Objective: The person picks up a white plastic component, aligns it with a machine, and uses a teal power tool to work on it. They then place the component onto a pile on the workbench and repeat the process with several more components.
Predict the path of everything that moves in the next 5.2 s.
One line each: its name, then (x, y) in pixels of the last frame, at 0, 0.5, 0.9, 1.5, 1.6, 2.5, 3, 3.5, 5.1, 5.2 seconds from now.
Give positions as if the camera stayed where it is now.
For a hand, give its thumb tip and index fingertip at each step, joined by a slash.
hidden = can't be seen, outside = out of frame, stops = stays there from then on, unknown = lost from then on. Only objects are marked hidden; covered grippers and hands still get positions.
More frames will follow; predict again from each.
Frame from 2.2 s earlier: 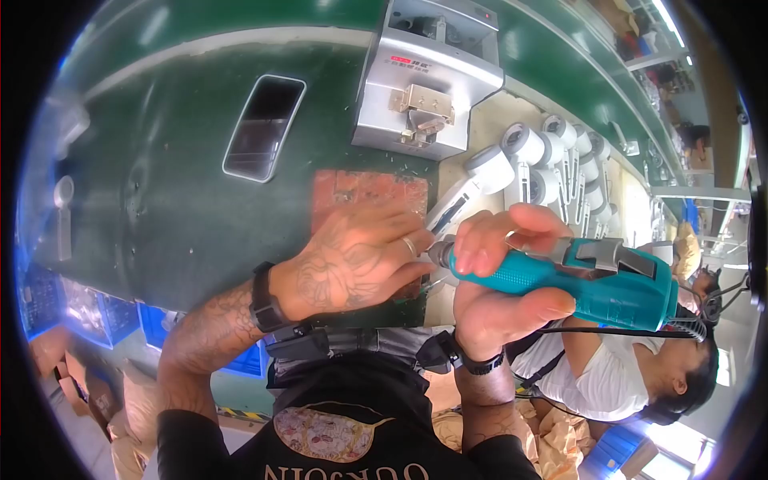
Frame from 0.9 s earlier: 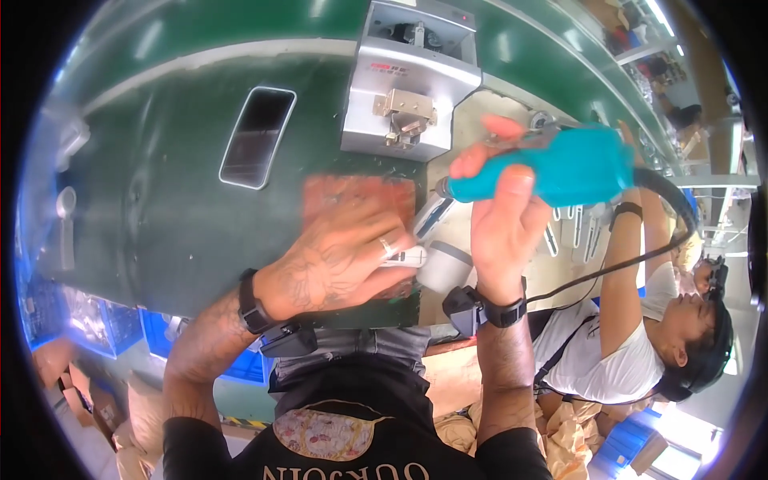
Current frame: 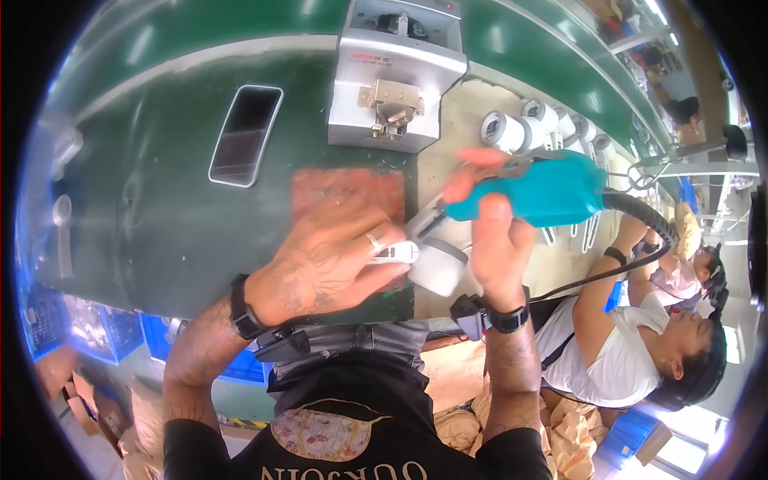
teal electric screwdriver: (528, 196) (585, 192) (608, 162) (479, 52) (487, 82) (511, 149) (507, 131) (488, 60) (584, 305) (581, 315)
white handheld fan: (408, 254) (408, 208) (405, 187) (397, 201) (394, 201) (397, 201) (400, 200) (404, 202) (374, 230) (347, 221)
left hand: (398, 267)/(398, 245) (393, 232)/(398, 199) (394, 212)/(405, 176) (395, 222)/(391, 186) (392, 221)/(387, 186) (397, 221)/(391, 189) (394, 223)/(389, 189) (392, 222)/(395, 185) (368, 255)/(380, 223) (337, 249)/(338, 215)
right hand: (498, 200)/(474, 150) (595, 188)/(555, 138) (662, 189)/(566, 70) (457, 45)/(424, 53) (471, 69)/(433, 67) (507, 143)/(457, 128) (504, 116)/(460, 103) (465, 41)/(434, 53) (630, 354)/(577, 258) (624, 362)/(574, 267)

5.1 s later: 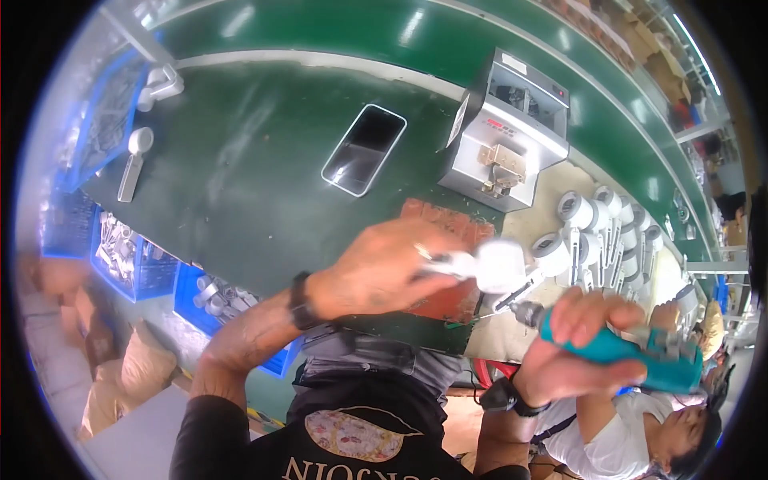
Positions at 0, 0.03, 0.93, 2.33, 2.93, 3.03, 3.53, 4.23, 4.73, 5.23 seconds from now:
teal electric screwdriver: (614, 348) (611, 356) (584, 358) (624, 341) (584, 150) (583, 150) (593, 225) (584, 218) (586, 155) (609, 257)
white handheld fan: (466, 265) (448, 252) (203, 158) (198, 153) stops
white handheld fan: (533, 276) (533, 276) (533, 276) (508, 259) (487, 246) (487, 247) (483, 251) (479, 250) (482, 248) (489, 253)
left hand: (448, 285)/(469, 261) (427, 272)/(439, 245) (202, 172)/(189, 161) (490, 275)/(503, 249) (469, 265)/(484, 235) (472, 267)/(482, 235) (472, 264)/(482, 232) (472, 263)/(481, 230) (472, 260)/(479, 232) (471, 257)/(487, 236)
right hand: (642, 388)/(615, 314) (636, 395)/(612, 321) (584, 389)/(559, 326) (640, 367)/(604, 295) (561, 135)/(535, 127) (564, 139)/(537, 133) (586, 225)/(554, 190) (565, 215)/(539, 205) (563, 141)/(542, 130) (622, 266)/(578, 215)

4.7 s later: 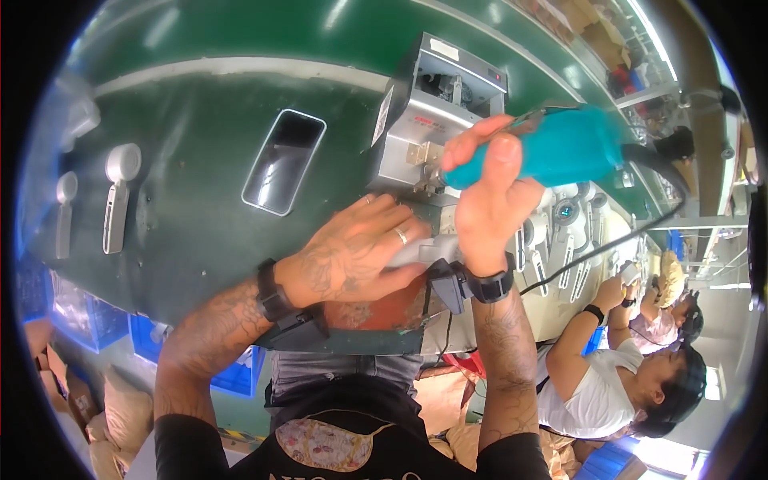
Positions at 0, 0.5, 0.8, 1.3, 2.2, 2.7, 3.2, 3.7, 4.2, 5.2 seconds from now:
teal electric screwdriver: (536, 154) (565, 263) (551, 269) (528, 267) (570, 376) (563, 387) (554, 354) (539, 306) (564, 301) (558, 226)
white handheld fan: (424, 251) (428, 255) (421, 250) (423, 250) (170, 134) (174, 148) stops
white handheld fan: (527, 223) (527, 223) (527, 223) (527, 223) (527, 223) (527, 223) (519, 204) (464, 253) (443, 260) (426, 249)
left hand: (414, 266)/(418, 236) (413, 262)/(428, 239) (409, 261)/(420, 235) (413, 266)/(425, 236) (196, 151)/(189, 123) (522, 273)/(528, 251) (522, 221)/(518, 221) (437, 268)/(448, 242) (426, 271)/(434, 248) (416, 268)/(420, 233)
right hand: (511, 141)/(483, 124) (581, 276)/(527, 216) (554, 288)/(506, 224) (537, 279)/(498, 245) (570, 403)/(542, 348) (561, 412)/(541, 360) (557, 383)/(530, 324) (528, 319)/(512, 270) (576, 318)/(535, 252) (551, 227)/(504, 179)

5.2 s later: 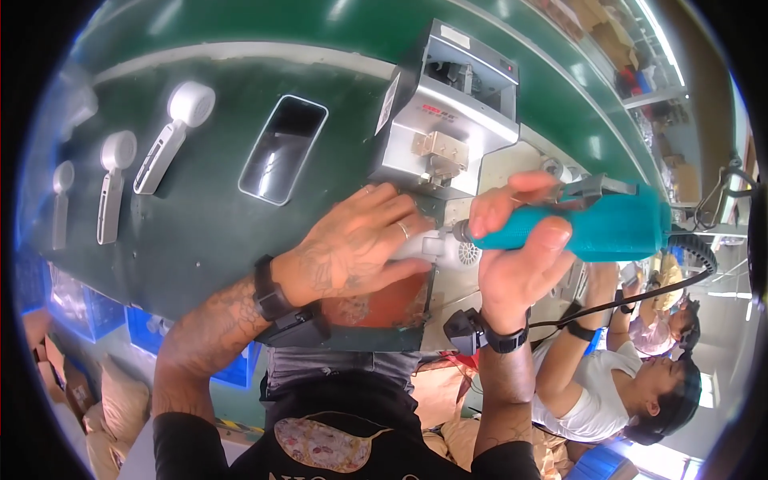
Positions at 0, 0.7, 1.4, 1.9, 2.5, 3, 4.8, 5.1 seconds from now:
teal electric screwdriver: (568, 228) (544, 218) (533, 153) (548, 260) (545, 271) (568, 365) (554, 142) (535, 146)
white handheld fan: (427, 246) (424, 246) (417, 247) (421, 245) (431, 270) (176, 145) stops
white handheld fan: (542, 256) (542, 256) (542, 256) (542, 256) (542, 256) (542, 256) (428, 250) (421, 246)
left hand: (416, 264)/(422, 228) (414, 263)/(420, 227) (407, 256)/(414, 228) (405, 250)/(423, 226) (403, 273)/(421, 251) (193, 164)/(190, 130) (413, 266)/(428, 229) (412, 263)/(422, 227)
right hand: (562, 230)/(512, 175) (522, 216)/(487, 198) (511, 144)/(480, 133) (545, 271)/(501, 216) (550, 280)/(504, 248) (582, 391)/(546, 339) (534, 122)/(498, 109) (511, 135)/(477, 127)

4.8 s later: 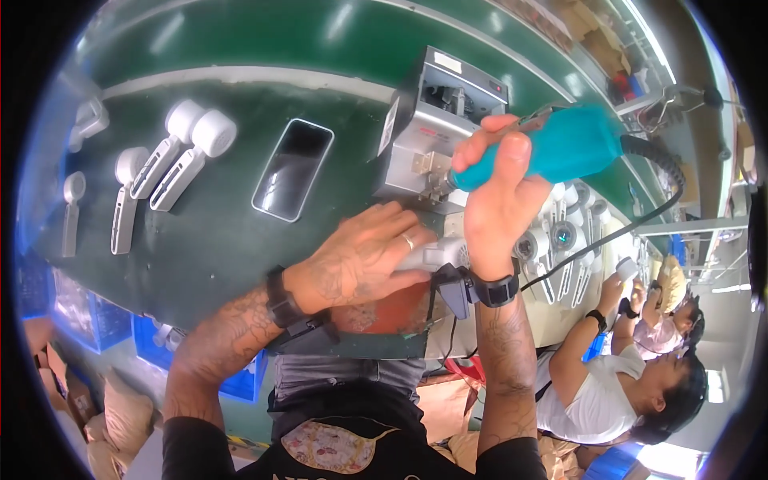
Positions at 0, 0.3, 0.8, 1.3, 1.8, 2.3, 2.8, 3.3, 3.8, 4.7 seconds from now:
teal electric screwdriver: (538, 152) (520, 157) (538, 222) (530, 213) (531, 157) (542, 258) (534, 250) (573, 355) (567, 379) (553, 347)
white handheld fan: (430, 257) (423, 253) (425, 256) (425, 255) (425, 256) (425, 253) (421, 251) (251, 179) (191, 154) (191, 154)
white handheld fan: hidden hidden hidden hidden hidden hidden hidden hidden (533, 238) (514, 248)
left hand: (416, 274)/(429, 239) (415, 271)/(423, 237) (414, 274)/(425, 240) (416, 272)/(423, 238) (414, 271)/(424, 240) (410, 262)/(423, 237) (411, 258)/(421, 233) (237, 206)/(234, 184) (479, 233)/(474, 212) (502, 259)/(496, 241)
right hand: (518, 136)/(487, 126) (498, 149)/(470, 144) (521, 223)/(488, 198) (512, 212)/(478, 199) (510, 146)/(480, 138) (531, 269)/(492, 224) (505, 252)/(481, 236) (595, 376)/(556, 333) (566, 404)/(533, 355) (539, 359)/(519, 315)

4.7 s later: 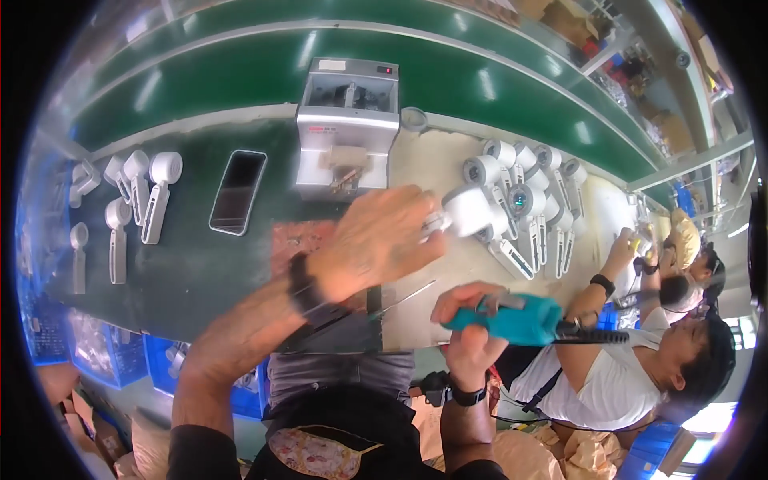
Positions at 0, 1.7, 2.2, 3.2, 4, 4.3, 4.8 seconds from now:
teal electric screwdriver: (504, 320) (422, 184) (422, 187) (431, 199) (426, 211) (493, 346) (528, 370)
white handheld fan: (444, 220) (341, 244) (340, 243) (334, 234) (331, 237) (291, 252) (174, 190)
left hand: (438, 234)/(428, 217) (357, 265)/(352, 234) (359, 265)/(353, 233) (351, 251)/(353, 228) (346, 255)/(355, 224) (307, 271)/(312, 248) (318, 212)/(315, 185)
right hand: (476, 333)/(463, 290) (385, 190)/(390, 168) (382, 196)/(384, 194) (411, 206)/(395, 177) (384, 227)/(382, 213) (523, 389)/(478, 321) (516, 404)/(488, 342)

